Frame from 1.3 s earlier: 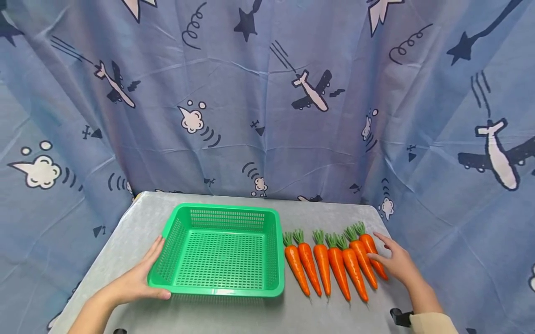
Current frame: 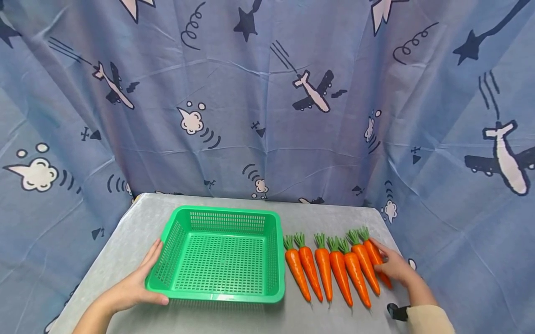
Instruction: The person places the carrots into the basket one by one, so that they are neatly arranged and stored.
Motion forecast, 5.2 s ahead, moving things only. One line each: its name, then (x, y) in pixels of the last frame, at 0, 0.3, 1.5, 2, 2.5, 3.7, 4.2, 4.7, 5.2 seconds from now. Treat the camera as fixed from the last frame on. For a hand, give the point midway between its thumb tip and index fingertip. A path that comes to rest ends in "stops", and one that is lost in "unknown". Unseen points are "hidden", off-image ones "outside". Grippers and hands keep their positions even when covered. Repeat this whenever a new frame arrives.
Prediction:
orange carrot with green top: (377, 260) (380, 260) (356, 244) (335, 243) (318, 239) (277, 235) (261, 234) (248, 232) (234, 232)
right hand: (380, 251) (386, 251) (362, 234) (340, 231) (324, 228) (287, 218) (269, 217) (257, 216) (242, 217)

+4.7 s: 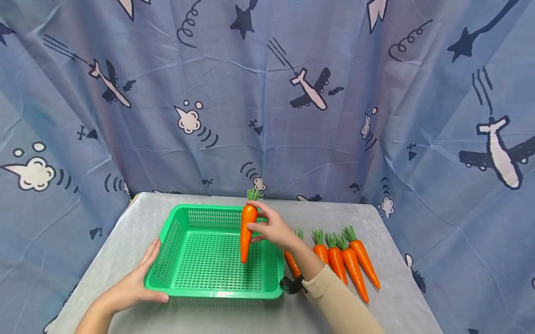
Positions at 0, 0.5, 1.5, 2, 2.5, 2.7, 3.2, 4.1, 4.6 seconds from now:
orange carrot with green top: (247, 229) (233, 230) (211, 234) (200, 240) (190, 250) (188, 251) (183, 254) (181, 260) (181, 259)
right hand: (255, 213) (241, 215) (219, 220) (207, 225) (198, 234) (196, 236) (191, 240) stops

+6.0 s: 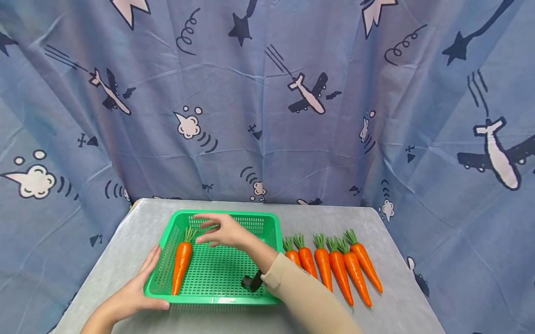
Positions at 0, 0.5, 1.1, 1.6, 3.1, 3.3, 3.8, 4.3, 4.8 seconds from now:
right hand: (204, 227) (216, 227) (231, 225) (241, 224) (277, 216) (284, 215) (294, 212) (301, 218) (314, 223)

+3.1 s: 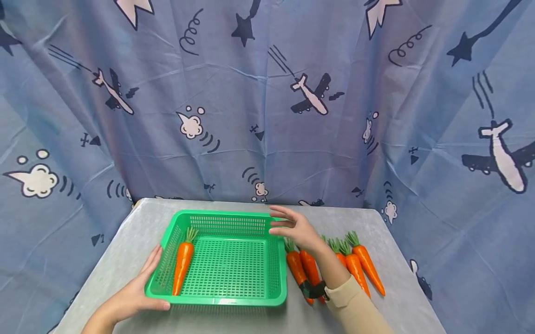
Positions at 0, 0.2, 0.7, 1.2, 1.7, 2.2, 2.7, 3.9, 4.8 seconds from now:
right hand: (279, 217) (285, 216) (296, 213) (303, 219) (316, 224) (333, 228) (347, 235) (369, 250) (372, 254)

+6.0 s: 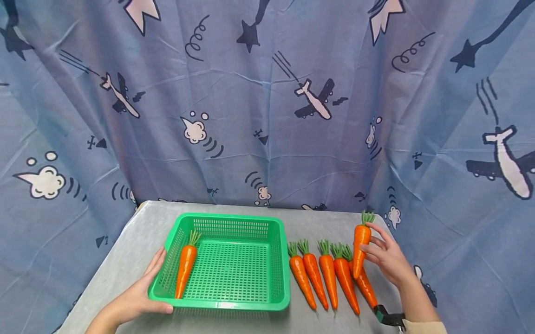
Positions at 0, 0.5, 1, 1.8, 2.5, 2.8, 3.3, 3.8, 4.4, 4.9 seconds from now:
orange carrot with green top: (360, 247) (343, 243) (329, 239) (309, 236) (296, 235) (291, 236) (278, 236) (262, 238) (240, 241) (220, 248)
right hand: (371, 232) (351, 227) (338, 224) (318, 220) (305, 219) (298, 219) (285, 220) (270, 222) (247, 226) (226, 234)

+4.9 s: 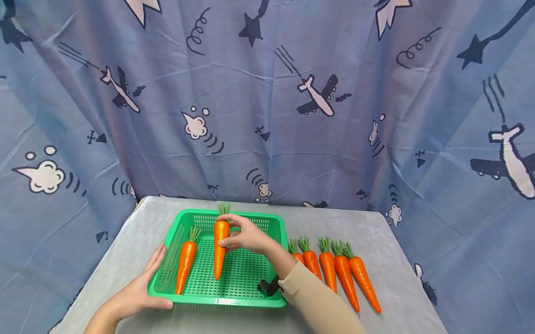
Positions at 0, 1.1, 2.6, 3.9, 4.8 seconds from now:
orange carrot with green top: (221, 245) (204, 260) (204, 266) stops
right hand: (226, 231) (210, 246) (211, 252) (210, 255) (210, 246)

